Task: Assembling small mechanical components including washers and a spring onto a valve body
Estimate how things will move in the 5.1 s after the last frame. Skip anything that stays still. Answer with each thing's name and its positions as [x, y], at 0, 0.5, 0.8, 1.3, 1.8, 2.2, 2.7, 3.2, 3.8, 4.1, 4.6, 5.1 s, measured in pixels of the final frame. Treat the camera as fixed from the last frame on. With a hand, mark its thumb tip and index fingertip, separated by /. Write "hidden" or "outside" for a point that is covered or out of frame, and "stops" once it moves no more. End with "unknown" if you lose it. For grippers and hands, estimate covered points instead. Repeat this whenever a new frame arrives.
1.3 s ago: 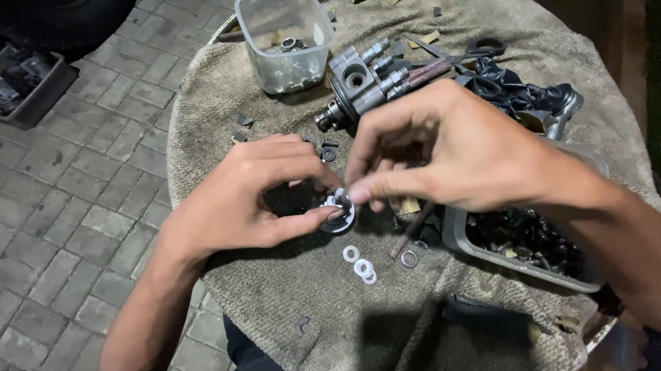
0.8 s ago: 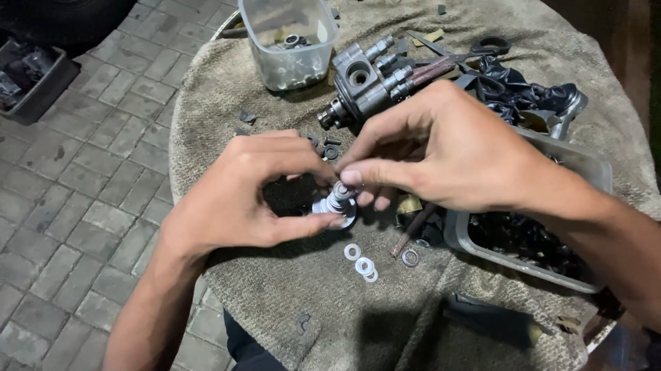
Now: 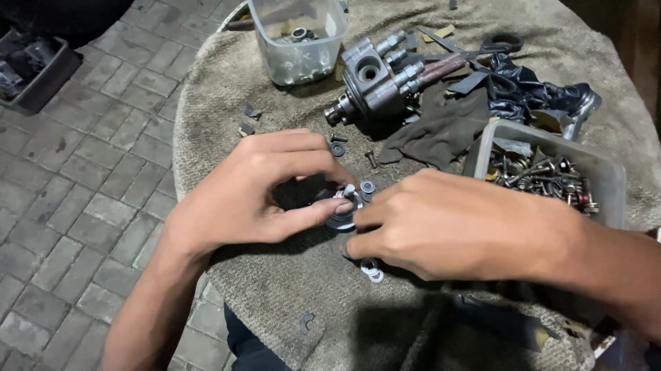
metal valve body with spring: [342, 209] [343, 207] [344, 208] [343, 210] [344, 209] [342, 209] [341, 208] [344, 209] [354, 182] [348, 173] stops
small silver washer: [348, 248] [353, 213] [358, 178] [351, 194] [352, 192] hidden hidden hidden hidden hidden hidden hidden
pair of overlapping silver washers: [373, 271] [373, 271] [373, 271] [373, 271] [368, 242] [364, 218] [358, 186] [365, 184] [376, 166] [388, 115] [394, 112] [396, 111]
left hand: [350, 203]/[346, 191] [343, 214]/[348, 175] [343, 207]/[346, 181] [343, 203]/[347, 182] [351, 202]/[342, 188] [352, 202]/[341, 190] [338, 190]/[341, 176] [346, 207]/[345, 183] [329, 163]/[339, 156] [349, 141]/[349, 132] [378, 135]/[356, 130] [397, 164]/[362, 124]
right hand: [385, 245]/[371, 249] [381, 250]/[386, 249] [360, 190]/[376, 181] [363, 204]/[387, 196] [390, 269]/[390, 271] [376, 270]/[375, 263] [369, 195]/[351, 183] [372, 188]/[355, 178] [386, 169]/[372, 155] [388, 115]/[390, 100] [398, 115]/[400, 97] [401, 108]/[401, 97]

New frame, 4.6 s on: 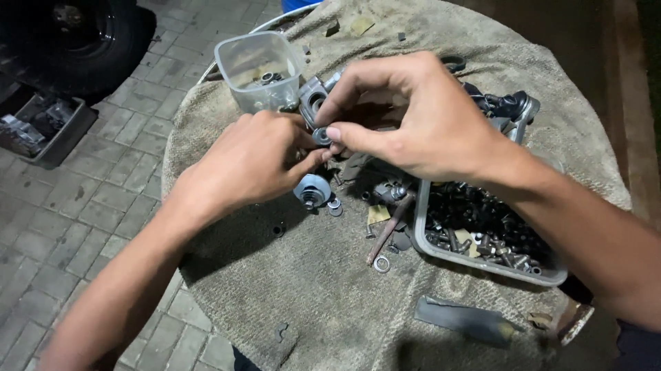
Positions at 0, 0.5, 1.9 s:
metal valve body with spring: [312, 191] [313, 193] [305, 227]
pair of overlapping silver washers: [322, 135] [325, 134] [319, 172]
left hand: [332, 155]/[318, 153] [342, 178]/[322, 148] [307, 225]/[310, 204]
right hand: [326, 137]/[323, 124] [327, 132]/[324, 123] [326, 169]/[315, 162]

